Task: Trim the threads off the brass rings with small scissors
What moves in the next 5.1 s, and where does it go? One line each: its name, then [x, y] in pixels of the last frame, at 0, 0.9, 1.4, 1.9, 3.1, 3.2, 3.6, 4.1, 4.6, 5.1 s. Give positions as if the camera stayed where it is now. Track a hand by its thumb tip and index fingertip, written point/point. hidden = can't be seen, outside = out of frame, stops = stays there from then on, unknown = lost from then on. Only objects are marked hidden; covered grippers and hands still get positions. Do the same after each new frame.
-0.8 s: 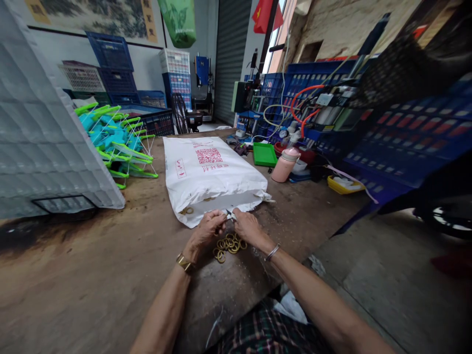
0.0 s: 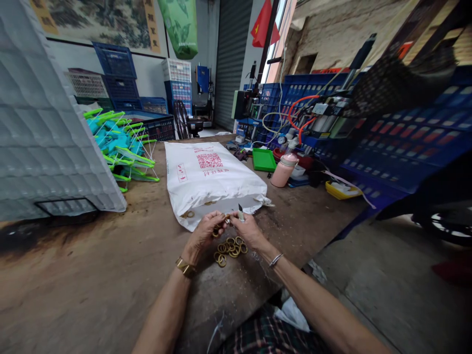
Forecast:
small scissors: [241, 213] [241, 212] [240, 213] [234, 222] [237, 235] [237, 233] [243, 227] [246, 221] [245, 246] [253, 258]
bunch of brass rings: [219, 228] [222, 232] [223, 230] [224, 230] [215, 223] [215, 221] [216, 223] [209, 234] [222, 280] [239, 292]
brass ring: hidden hidden hidden hidden hidden hidden [237, 232] [234, 227] [231, 254] [239, 268]
left hand: [226, 215]/[222, 222] [232, 218]/[230, 223] [232, 218]/[229, 224] [230, 216]/[228, 221] [221, 208]/[221, 213] [221, 210]/[221, 211] [220, 215]/[218, 215] [212, 221]/[212, 224] [227, 267]/[221, 268] [243, 273]/[236, 266]
right hand: [229, 216]/[229, 222] [232, 213]/[233, 220] [233, 212]/[235, 220] [238, 226]/[232, 224] [241, 241]/[236, 239] [241, 242]/[235, 237] [241, 235]/[233, 230] [236, 226]/[234, 228] [234, 251]/[231, 254] [243, 265]/[239, 268]

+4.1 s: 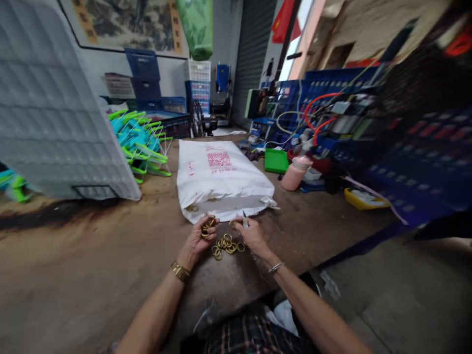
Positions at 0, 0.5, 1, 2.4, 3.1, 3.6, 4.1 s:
small scissors: [245, 219] [239, 242] [246, 255] [245, 264] [240, 265] [252, 242] [279, 322]
bunch of brass rings: [207, 227] [214, 270] [229, 283] [237, 278] [242, 282] [247, 348] [246, 353]
brass ring: [232, 223] [225, 247] [232, 261] [240, 267] [243, 270] hidden hidden
left hand: [211, 215]/[211, 219] [219, 258]/[215, 260] [234, 266]/[229, 260] [243, 265]/[238, 272] [249, 272]/[244, 282] [259, 326]/[253, 333] [252, 332]/[249, 336]
right hand: [234, 223]/[233, 225] [228, 246]/[226, 247] [235, 259]/[232, 261] [243, 265]/[241, 271] [245, 267]/[238, 265] [257, 245]/[254, 241] [276, 326]/[266, 308]

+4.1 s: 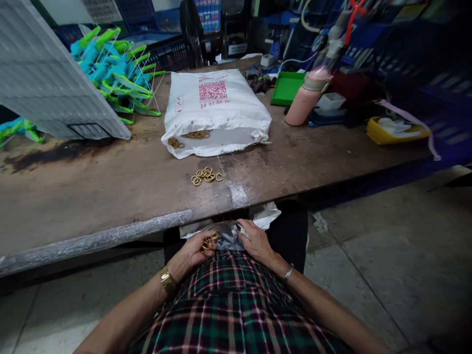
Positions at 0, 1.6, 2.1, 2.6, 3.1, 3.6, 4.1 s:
small scissors: [242, 229] [257, 250] [229, 183] [219, 176] [226, 181] stops
brass ring: [219, 177] [219, 177] [219, 177] [217, 180] [214, 184] [214, 189] [217, 191]
left hand: [217, 232]/[214, 234] [225, 217]/[230, 215] [234, 232]/[233, 230] unknown
right hand: [239, 231]/[234, 221] [248, 250]/[250, 254] [227, 186]/[222, 177] [218, 177]/[220, 175] [218, 180]/[220, 184] [216, 186]/[220, 192] [221, 185]/[220, 191]

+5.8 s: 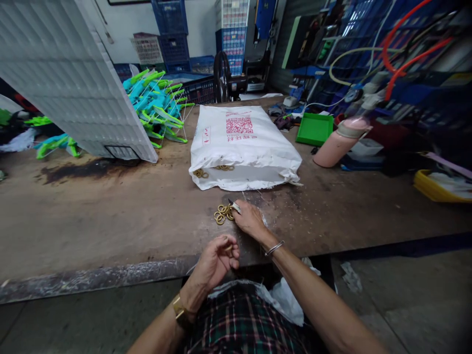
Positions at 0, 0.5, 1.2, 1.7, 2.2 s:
small scissors: [235, 206] [247, 212] [247, 220] [245, 224] [239, 235]
brass ring: hidden [236, 217] [234, 229] [232, 232] [231, 235]
left hand: [230, 238]/[234, 241] [229, 225]/[227, 221] [232, 230]/[235, 231] [234, 233]/[233, 240] [235, 233]/[231, 239]
right hand: [235, 210]/[235, 211] [237, 214]/[235, 218] [236, 223]/[238, 233] [234, 226]/[235, 233] [241, 239]/[236, 240]

